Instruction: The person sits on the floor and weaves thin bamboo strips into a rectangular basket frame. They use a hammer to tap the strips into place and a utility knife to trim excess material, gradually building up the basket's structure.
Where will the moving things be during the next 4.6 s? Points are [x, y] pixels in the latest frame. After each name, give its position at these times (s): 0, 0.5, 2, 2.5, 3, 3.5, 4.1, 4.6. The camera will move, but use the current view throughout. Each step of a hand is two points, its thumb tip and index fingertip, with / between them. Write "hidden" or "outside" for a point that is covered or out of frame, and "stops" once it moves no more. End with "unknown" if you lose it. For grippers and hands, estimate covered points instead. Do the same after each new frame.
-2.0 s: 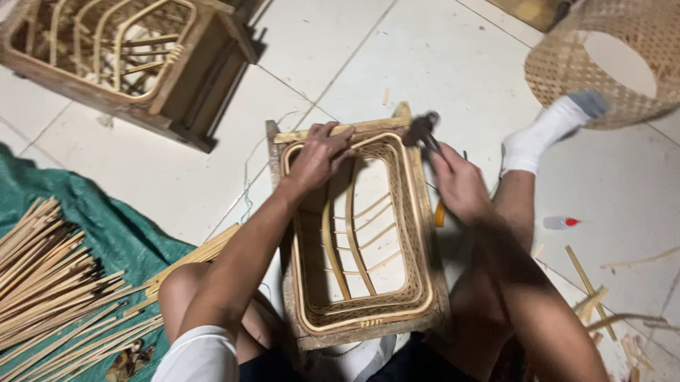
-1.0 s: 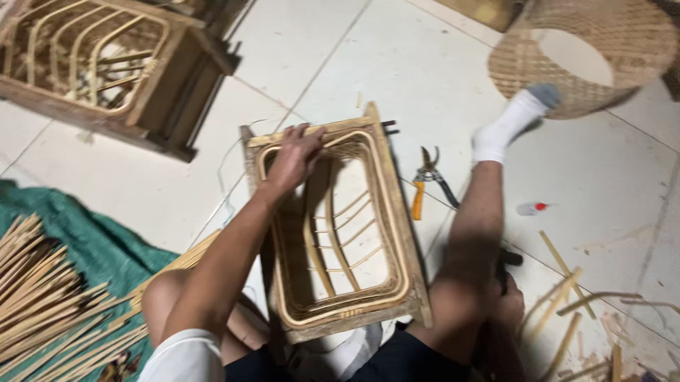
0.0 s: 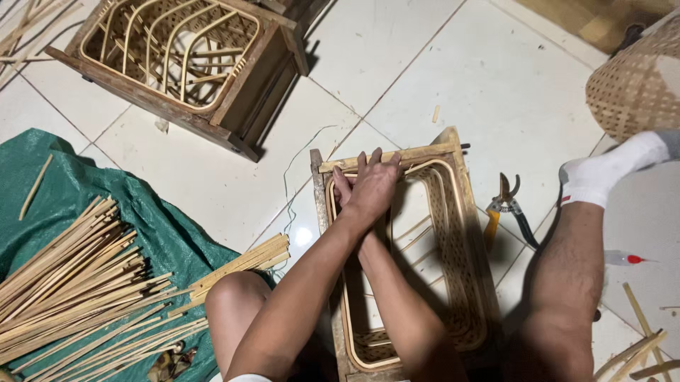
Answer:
rectangular bamboo basket in wooden mould: [406, 263] [399, 263] stops
left hand: [374, 183]/[392, 161] [388, 178]/[392, 159] stops
right hand: [335, 171]/[360, 160] [344, 217]/[342, 215] [327, 252]/[331, 251] [329, 249]/[332, 252] [346, 236]/[347, 230] [472, 238]/[442, 221] [339, 277]/[354, 230] [376, 246]/[387, 228]

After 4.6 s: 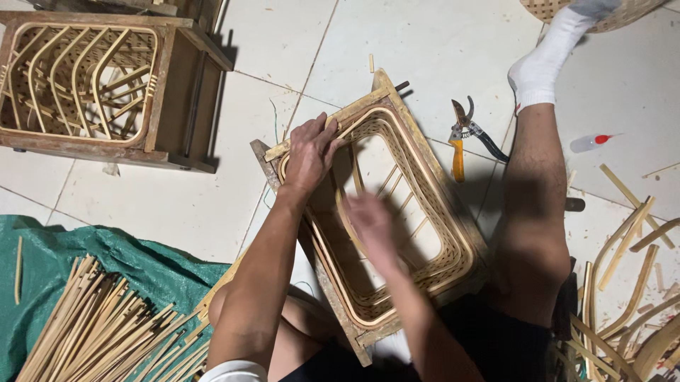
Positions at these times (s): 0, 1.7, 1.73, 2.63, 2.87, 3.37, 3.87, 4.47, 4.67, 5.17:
rectangular bamboo basket in wooden mould: [374, 215] [361, 195] [360, 196] [325, 187] [334, 186] [352, 184] [345, 210] [340, 208] stops
curved pale bamboo strip: hidden hidden hidden hidden outside hidden hidden [396, 167] [397, 167] [402, 168]
left hand: [339, 142]/[334, 120] [329, 125]/[327, 120] [330, 124]/[329, 118] [323, 112]/[323, 106] unknown
right hand: [340, 210]/[350, 189] [399, 199]/[382, 194] [411, 218]/[396, 209] [613, 241]/[615, 243] outside [651, 274]/outside outside [354, 118]/[348, 99] [356, 118]/[350, 101] [362, 123]/[356, 106]

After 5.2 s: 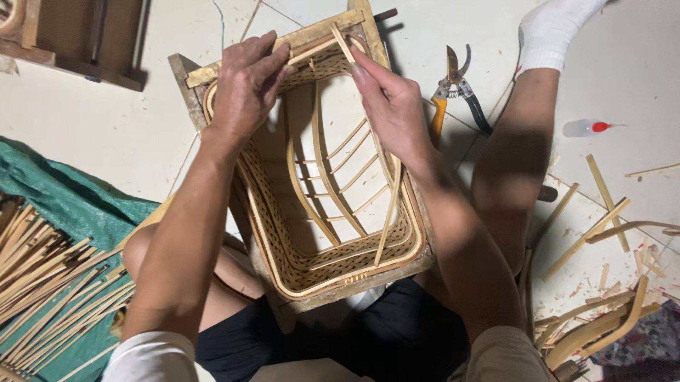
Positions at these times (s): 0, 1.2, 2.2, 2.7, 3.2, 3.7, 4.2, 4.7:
rectangular bamboo basket in wooden mould: [313, 170] [316, 175] [327, 174] [334, 167] [300, 144] [359, 180] [365, 176] [359, 172]
hammer: [544, 196] [544, 196] [544, 196] [544, 196] [495, 230] [597, 243] [328, 224] [302, 219]
curved pale bamboo strip: [393, 143] [378, 162] [381, 154] [375, 111] [328, 78] [367, 105] [374, 102] [361, 95]
left hand: [289, 70]/[290, 54] [267, 85]/[309, 53] [295, 100]/[253, 78] [262, 107]/[224, 108] [234, 144]/[195, 148] [264, 158]/[237, 160] [263, 164]/[237, 167] [254, 172]/[231, 173]
right hand: [356, 77]/[352, 52] [329, 102]/[323, 85] [415, 257]/[437, 234] [434, 246]/[453, 218] [565, 242]/[575, 236] [611, 262]/[612, 245] [350, 196]/[317, 208] [290, 168]/[268, 192]

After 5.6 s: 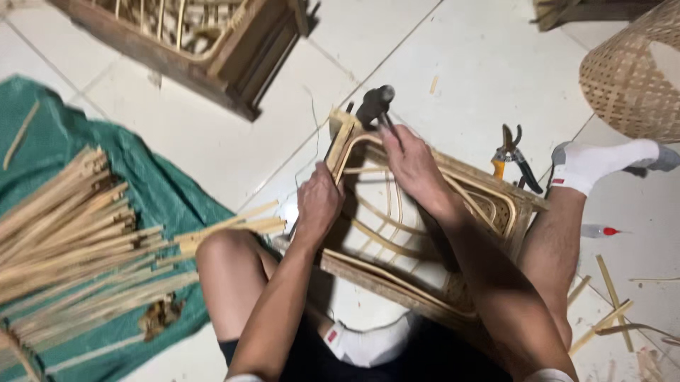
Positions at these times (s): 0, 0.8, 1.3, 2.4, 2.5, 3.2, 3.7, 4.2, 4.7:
rectangular bamboo basket in wooden mould: [412, 228] [407, 227] [410, 230] [414, 233] [414, 230] [377, 231] [378, 224] [375, 226] [378, 230]
hammer: [409, 175] [401, 201] [370, 222] [352, 235] [350, 252] [468, 345] [469, 329] [442, 377] outside
curved pale bamboo strip: [441, 178] [424, 175] [425, 174] [430, 182] [431, 178] [407, 178] stops
left hand: [341, 179]/[326, 174] [334, 205]/[313, 199] [331, 210]/[304, 201] [267, 202]/[289, 207] [266, 201]/[290, 208] [367, 323]/[369, 280] [363, 316]/[356, 288] [361, 312]/[353, 284] [364, 314]/[361, 283]
right hand: [382, 134]/[385, 144] [370, 175]/[366, 181] [355, 209]/[350, 201] [331, 232]/[331, 218] [325, 257]/[325, 235] [500, 355]/[495, 334] [510, 336]/[511, 315] [469, 380]/[465, 362] outside/[454, 381]

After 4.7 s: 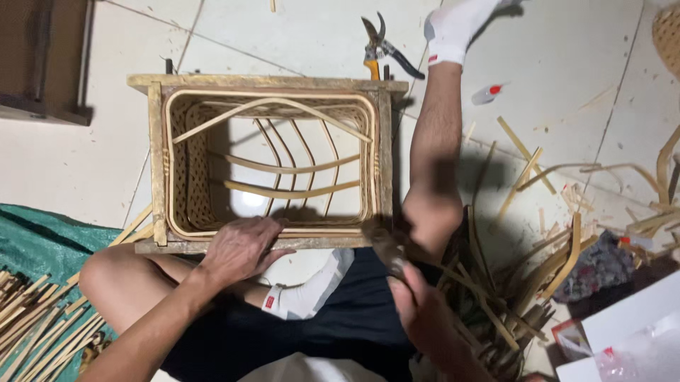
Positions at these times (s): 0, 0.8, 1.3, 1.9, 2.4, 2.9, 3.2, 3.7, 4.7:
rectangular bamboo basket in wooden mould: [271, 168] [269, 168] [271, 168] [281, 169] [269, 155] [277, 151] [252, 147] [249, 155] [254, 141]
hammer: [412, 284] [422, 266] [413, 163] [436, 143] [523, 164] [494, 198] [493, 214] [490, 206] [495, 202]
curved pale bamboo strip: [272, 101] [269, 104] [292, 108] [287, 109] [251, 93] [266, 93] [260, 90] [254, 93] [258, 75]
left hand: [288, 251]/[276, 225] [291, 252]/[277, 229] [320, 83]/[297, 66] [343, 108]/[308, 90] [135, 107]/[127, 89] [185, 161]/[160, 171] [175, 163]/[157, 171] [172, 173]/[156, 171] [180, 160]/[168, 161]
right hand: [396, 284]/[395, 268] [412, 250]/[407, 239] [390, 116]/[385, 130] [409, 113]/[407, 115] [501, 153]/[510, 153] [487, 171]/[495, 175] [498, 187]/[504, 187] [478, 183]/[488, 184] [492, 249]/[495, 245]

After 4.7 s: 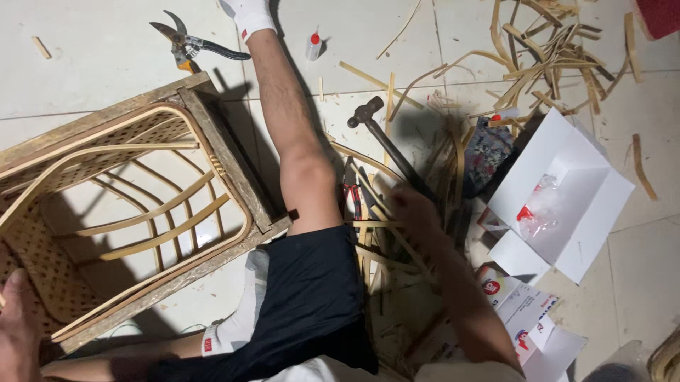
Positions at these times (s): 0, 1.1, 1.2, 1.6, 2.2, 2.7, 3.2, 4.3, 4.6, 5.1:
rectangular bamboo basket in wooden mould: [112, 223] [70, 247] [73, 247] [59, 259] [75, 260] [63, 245] [119, 238] [112, 229] [70, 235] [102, 229]
curved pale bamboo strip: [80, 155] [57, 184] [65, 184] [44, 198] [52, 200] [46, 181] [95, 175] [76, 172] [46, 169] [71, 157]
curved darker bamboo strip: [409, 239] [72, 267] [69, 267] [70, 278] [110, 274] [91, 220] [115, 216] [96, 210] [67, 208] [97, 194]
left hand: [41, 282]/[29, 289] outside outside outside outside [5, 305]/outside [187, 307]/[161, 300] [35, 361]/[28, 360] [123, 321]/[81, 303] [239, 236]/[238, 230]
right hand: [391, 200]/[392, 195] outside outside outside outside [175, 195]/[191, 131] [232, 216]/[241, 175] [279, 225]/[280, 205] [268, 229]/[268, 209] [370, 173]/[374, 161]

